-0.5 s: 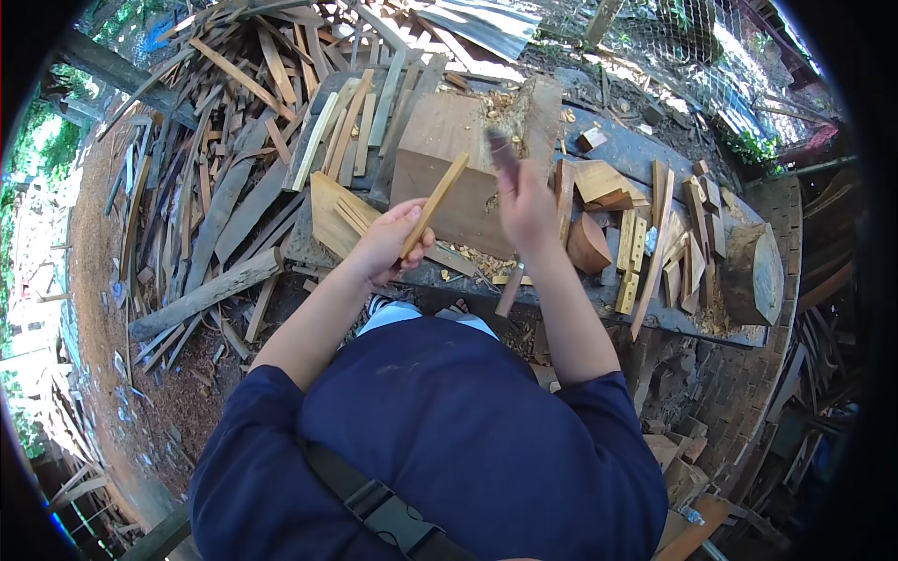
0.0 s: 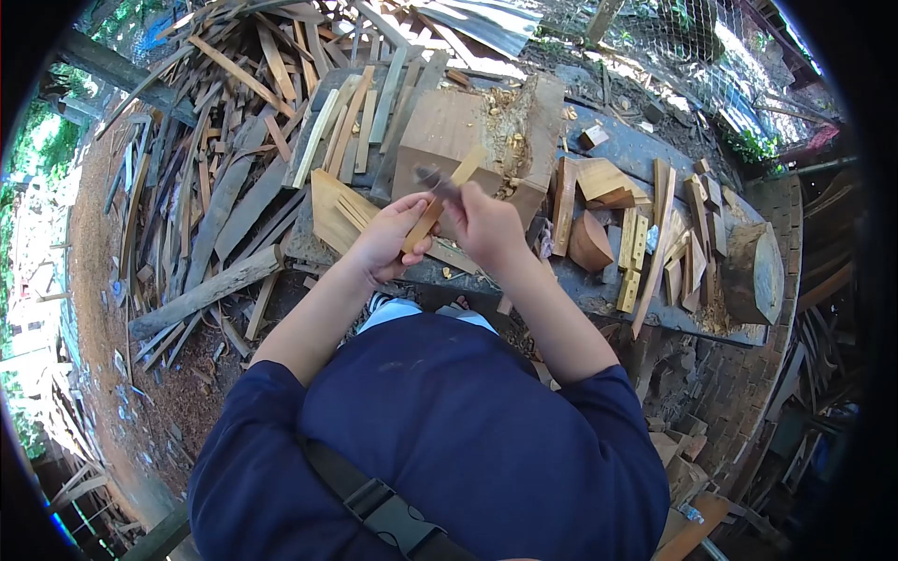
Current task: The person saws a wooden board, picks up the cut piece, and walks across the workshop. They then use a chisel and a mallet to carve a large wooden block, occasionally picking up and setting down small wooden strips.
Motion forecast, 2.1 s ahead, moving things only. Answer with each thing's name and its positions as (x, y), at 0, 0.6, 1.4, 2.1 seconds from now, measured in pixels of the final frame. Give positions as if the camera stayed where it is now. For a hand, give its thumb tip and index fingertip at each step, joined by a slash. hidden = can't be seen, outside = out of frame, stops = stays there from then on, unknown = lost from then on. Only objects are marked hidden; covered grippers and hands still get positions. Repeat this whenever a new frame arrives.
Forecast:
narrow yellowish wooden strip: (443, 201) (445, 198) (434, 208) (423, 197)
small dark brown sanding piece: (439, 185) (514, 142) (520, 167) (568, 261)
left hand: (420, 201)/(439, 199) (420, 204)/(439, 198) (418, 218)/(436, 219) (425, 207)/(422, 201)
right hand: (465, 190)/(477, 189) (507, 160)/(518, 166) (513, 179)/(524, 188) (556, 266)/(562, 268)

